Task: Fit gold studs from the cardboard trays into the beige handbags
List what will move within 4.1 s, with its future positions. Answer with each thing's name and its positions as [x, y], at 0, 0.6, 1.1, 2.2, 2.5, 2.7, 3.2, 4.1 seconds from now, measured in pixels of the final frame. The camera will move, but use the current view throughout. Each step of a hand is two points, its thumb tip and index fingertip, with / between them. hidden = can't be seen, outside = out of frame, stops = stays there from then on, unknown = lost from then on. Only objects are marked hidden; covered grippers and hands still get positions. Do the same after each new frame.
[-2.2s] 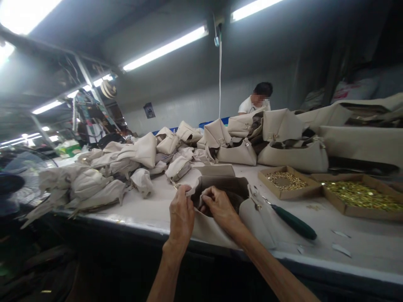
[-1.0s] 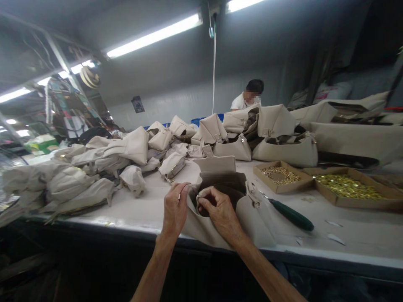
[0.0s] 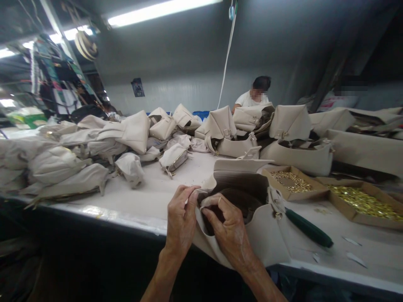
beige handbag with buckle strap: [238, 218] [239, 221] [237, 220] [240, 218] [242, 214] [230, 216] [234, 213] [229, 239]
left hand: [195, 191]/[203, 189] [196, 194]/[204, 192] [197, 196]/[204, 193] [205, 198]/[207, 191] [195, 190]/[195, 183] [189, 168]/[187, 161] [258, 168]/[257, 166] [249, 187]/[240, 197]
right hand: [206, 208]/[203, 211] [207, 206]/[202, 206] [206, 204]/[203, 205] [208, 195]/[213, 201] [218, 201]/[215, 197] [325, 186]/[316, 181] [291, 172]/[278, 185] [241, 196]/[242, 169]

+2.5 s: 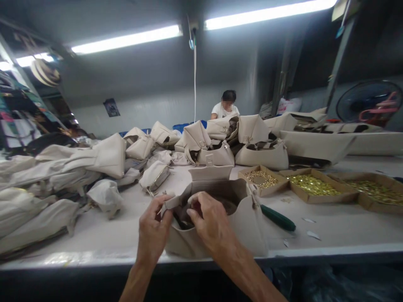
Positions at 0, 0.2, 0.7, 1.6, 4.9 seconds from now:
beige handbag with buckle strap: [215, 218] [207, 223] [207, 219] [203, 245] hidden
left hand: [173, 205]/[172, 198] [164, 185]/[162, 178] [222, 174]/[222, 173] [216, 192]/[211, 203] unknown
right hand: [193, 210]/[190, 208] [243, 184]/[238, 183] [244, 173]/[239, 186] [213, 201]/[209, 177] [265, 181]/[265, 183]

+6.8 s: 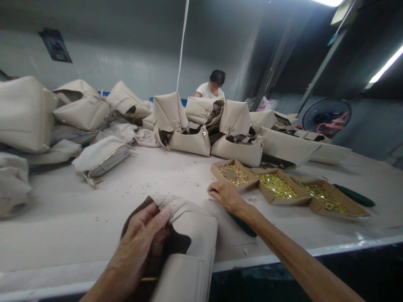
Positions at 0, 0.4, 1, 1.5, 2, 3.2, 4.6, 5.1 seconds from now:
beige handbag with buckle strap: [179, 253] [178, 255] [172, 254] [166, 261] [159, 272] [161, 287] outside outside
small gold stud: [208, 191] [207, 197] [198, 188] [171, 204] [169, 205] [165, 204] hidden hidden
left hand: [174, 209]/[172, 217] [174, 209]/[171, 216] [170, 207]/[174, 212] [168, 207]/[173, 211] [165, 210]/[172, 211] [161, 210]/[166, 215] [165, 221]/[168, 217] [160, 234]/[161, 241]
right hand: [211, 193]/[209, 197] [210, 198]/[208, 201] [199, 191]/[199, 193] [178, 203]/[175, 207] [174, 203]/[173, 208] [169, 204]/[170, 206] [166, 211]/[174, 201] [201, 249]/[206, 229]

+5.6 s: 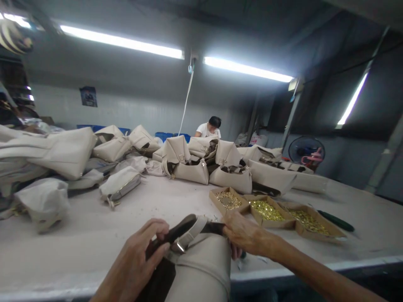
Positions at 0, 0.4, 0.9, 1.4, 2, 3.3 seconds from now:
beige handbag with buckle strap: [192, 268] [196, 244] [179, 239] [177, 238] [181, 234] [203, 245]
right hand: [227, 231]/[230, 240] [226, 235]/[224, 239] [212, 195]/[208, 199] [209, 200]/[204, 199] [217, 210]/[215, 211] [175, 221]/[175, 224]

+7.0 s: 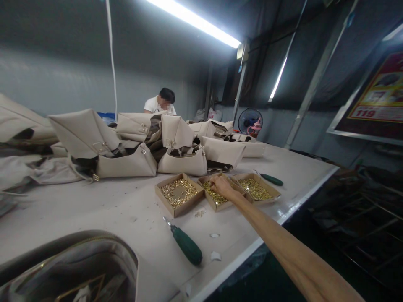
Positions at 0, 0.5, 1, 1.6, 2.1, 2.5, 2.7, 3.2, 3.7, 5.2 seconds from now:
shiny gold stud cap: hidden hidden [195, 185] [126, 212] outside outside outside outside hidden outside
right hand: [209, 188]/[211, 185] [209, 187]/[211, 183] [198, 187]/[196, 189] outside outside outside outside outside unknown

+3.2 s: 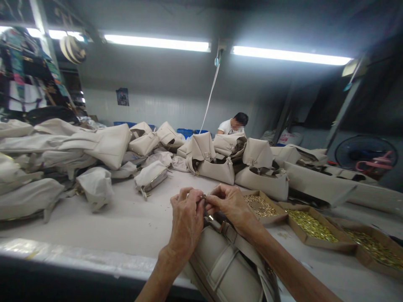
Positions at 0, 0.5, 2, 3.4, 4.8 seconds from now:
beige handbag with buckle strap: [230, 264] [230, 264] [225, 260] [222, 255] [223, 260]

